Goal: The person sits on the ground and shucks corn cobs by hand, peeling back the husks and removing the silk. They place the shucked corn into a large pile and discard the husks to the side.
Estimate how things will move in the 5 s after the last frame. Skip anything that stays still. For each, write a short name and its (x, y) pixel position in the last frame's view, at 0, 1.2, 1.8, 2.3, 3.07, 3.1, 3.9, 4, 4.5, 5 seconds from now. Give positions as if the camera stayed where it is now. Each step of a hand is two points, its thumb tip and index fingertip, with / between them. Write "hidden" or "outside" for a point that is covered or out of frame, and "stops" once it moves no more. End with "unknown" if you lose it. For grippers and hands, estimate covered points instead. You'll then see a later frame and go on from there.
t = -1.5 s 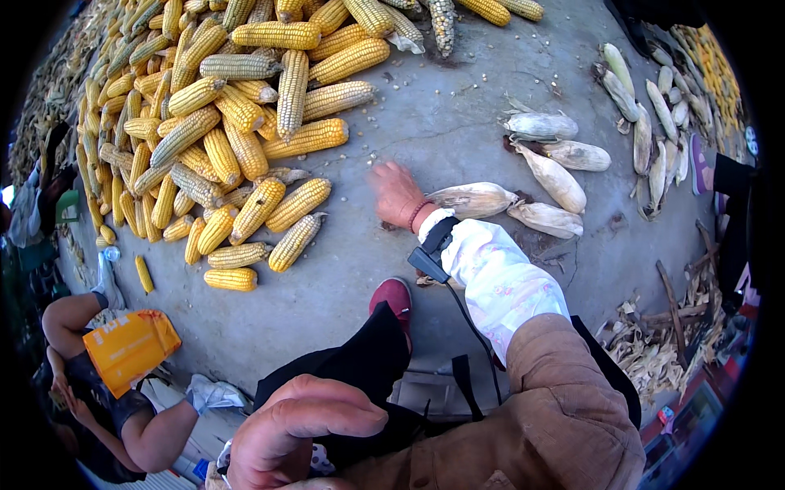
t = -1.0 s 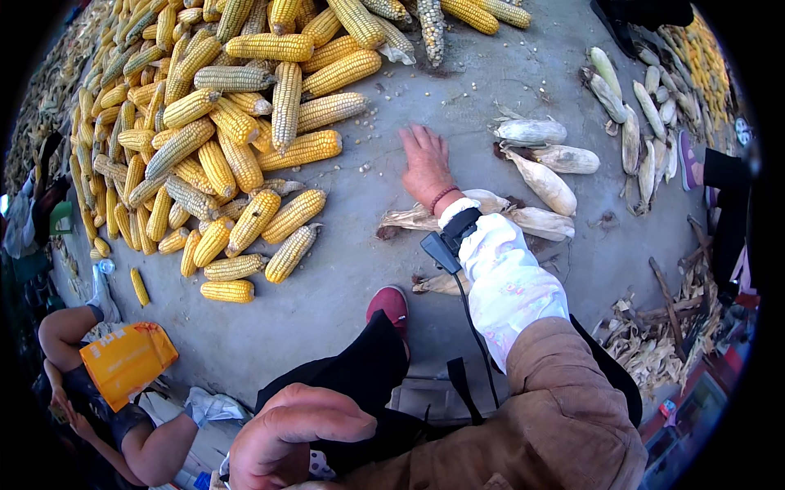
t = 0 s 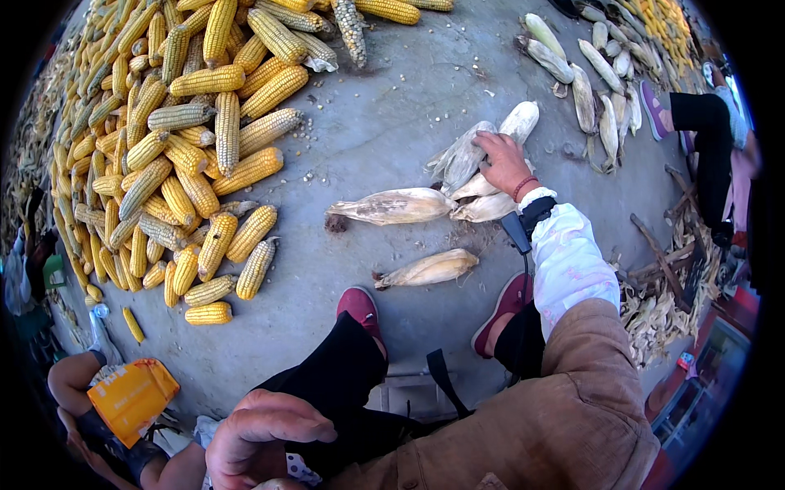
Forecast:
corn cob with pale husk and yellow kernels: (518, 125) (518, 125) (517, 128) (529, 171) (565, 418) (567, 420) (592, 376) (595, 377) (591, 364) (585, 370)
left hand: outside/(305, 420) (293, 470)/(304, 382) (314, 489)/(318, 413) outside/(339, 471) (559, 375)/(578, 353) (562, 374)/(580, 354) (589, 277)/(581, 269) (586, 272)/(577, 262) (570, 259)/(563, 246) (568, 262)/(558, 251)
right hand: (483, 162)/(477, 141) (449, 147)/(449, 137) (504, 137)/(524, 143) (541, 154)/(526, 147) (582, 291)/(564, 299) (586, 293)/(570, 305) (597, 283)/(600, 264) (604, 286)/(612, 276) (614, 271)/(611, 247) (575, 287)/(585, 265)

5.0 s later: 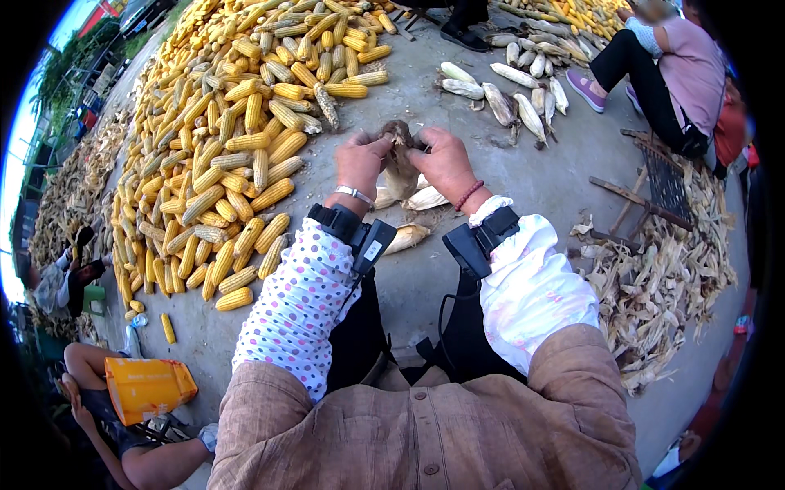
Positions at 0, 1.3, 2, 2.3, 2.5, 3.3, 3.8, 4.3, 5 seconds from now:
corn cob with pale husk and yellow kernels: (400, 162) (352, 150) (384, 160) (386, 152) (377, 147) (354, 149) (355, 144) (364, 144) (309, 153)
left hand: (390, 137)/(388, 138) (338, 130)/(338, 130) (363, 135)/(362, 135) (344, 128)/(348, 130) (327, 129)/(332, 129) (291, 134)/(301, 129) (331, 135)/(340, 131) (318, 131)/(327, 133) (275, 136)/(287, 135)
right hand: (411, 152)/(421, 145) (400, 144)/(398, 131) (407, 137)/(413, 132) (431, 133)/(439, 134) (451, 129)/(459, 133) (497, 126)/(500, 131) (368, 151)/(375, 137) (414, 128)/(417, 126) (501, 130)/(501, 134)

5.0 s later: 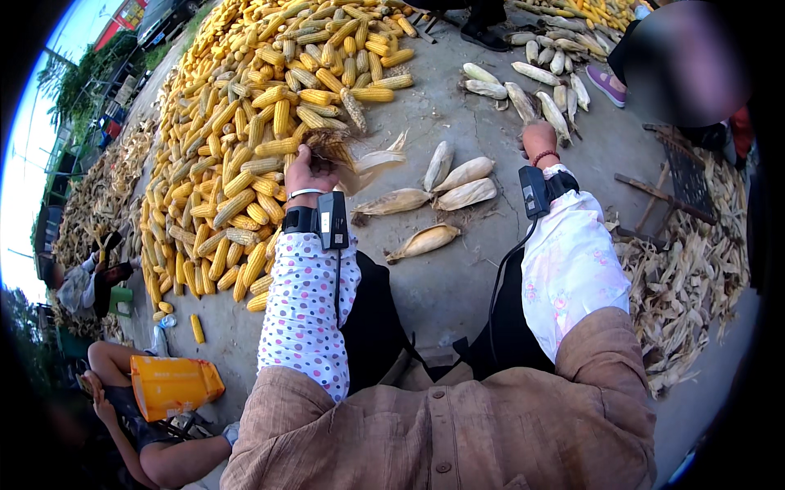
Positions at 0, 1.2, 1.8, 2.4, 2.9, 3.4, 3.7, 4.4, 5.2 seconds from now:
corn cob with pale husk and yellow kernels: (336, 159) (372, 164) (419, 141) (409, 159) (413, 163) (410, 167) (411, 166) (415, 165) (416, 154)
left hand: (302, 144)/(313, 142) (338, 141)/(352, 137) (371, 138)/(373, 133) (401, 151)/(407, 148) (407, 141)/(402, 132) (401, 139)/(400, 127) (400, 139)/(398, 128) (402, 138)/(400, 126) (396, 131)/(394, 129)
right hand: (521, 129)/(521, 133) (413, 173)/(415, 150) (414, 144)/(423, 126) (418, 141)/(415, 134) (412, 146)/(416, 143) (408, 146)/(407, 143) (409, 140)/(411, 139) (414, 136)/(411, 133) (441, 118)/(433, 119)

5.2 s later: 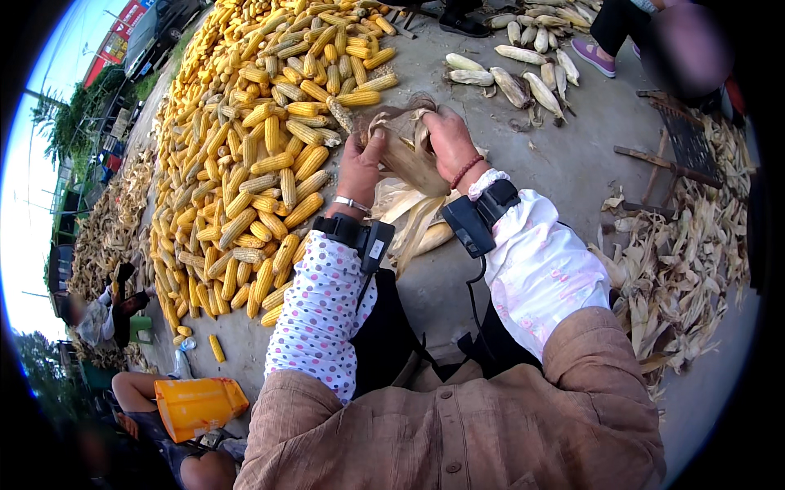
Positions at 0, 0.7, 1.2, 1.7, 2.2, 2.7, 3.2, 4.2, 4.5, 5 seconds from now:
corn cob with pale husk and yellow kernels: (405, 153) (373, 155) (382, 146) (397, 154) (402, 166) (398, 156) (400, 159) (345, 150) (338, 145) (365, 133)
left hand: (381, 132)/(380, 130) (319, 139)/(332, 146) (370, 131)/(363, 130) (399, 151)/(392, 139) (408, 164)/(398, 142) (403, 158)/(394, 145) (413, 154)/(393, 137) (336, 139)/(327, 140) (336, 134)/(313, 130) (380, 139)/(350, 123)
right hand: (426, 113)/(418, 114) (484, 106)/(478, 106) (385, 154)/(397, 136) (404, 145)/(407, 134) (401, 131)/(394, 123) (415, 123)/(413, 114) (420, 116)/(411, 112) (485, 93)/(486, 98) (476, 108)/(479, 102) (391, 165)/(392, 141)

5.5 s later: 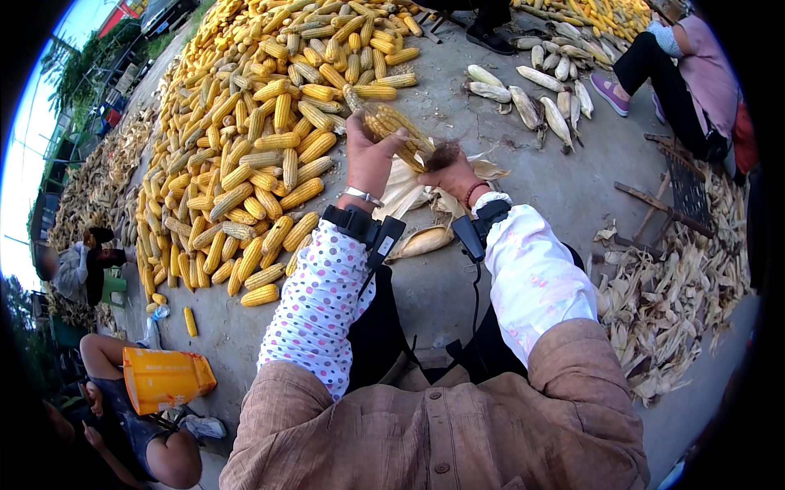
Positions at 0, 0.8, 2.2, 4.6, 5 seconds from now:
corn cob with pale husk and yellow kernels: (397, 134) (380, 117) (378, 114) (340, 157) (351, 153)
bunch of dry corn husks: (423, 190) (429, 198) (420, 214) (657, 337) hidden
left hand: (403, 131)/(376, 110) (411, 128)/(409, 125) (370, 113)/(395, 116) (302, 148)/(346, 132) (309, 146)/(350, 131)
right hand: (420, 182)/(428, 160) (408, 170)/(412, 154) (393, 174)/(393, 149) (649, 363)/(661, 364) (684, 345)/(692, 339)

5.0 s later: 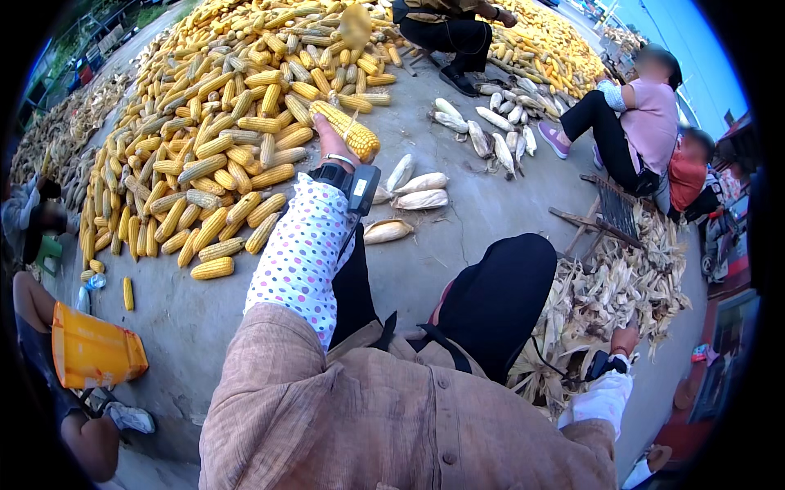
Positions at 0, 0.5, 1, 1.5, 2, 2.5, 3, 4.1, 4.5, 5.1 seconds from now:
corn cob with pale husk and yellow kernels: (346, 131) (353, 126) (365, 121) (365, 131) (397, 233) hidden hidden hidden hidden hidden
slim tan unshucked corn cob: (386, 230) (386, 230) (386, 230) (386, 230) (386, 230) (386, 230) (386, 230) (358, 233) (405, 221) (417, 226)
left hand: (316, 115)/(348, 115) (328, 107)/(358, 112) (349, 101)/(373, 114) (355, 113)/(377, 128) (380, 127)/(363, 132) (353, 117)/(338, 122) (363, 115)/(352, 115) (370, 115)/(361, 119) (367, 112)/(362, 117) (381, 121)/(374, 124)
right hand: (622, 328)/(630, 324) (508, 177)/(508, 154) (393, 151)/(393, 143) (395, 165)/(403, 150) (398, 221)/(401, 228) (380, 99)/(380, 107) (406, 231)/(408, 227) (376, 260)/(377, 247) (401, 257)/(413, 251) (417, 259)/(428, 252)

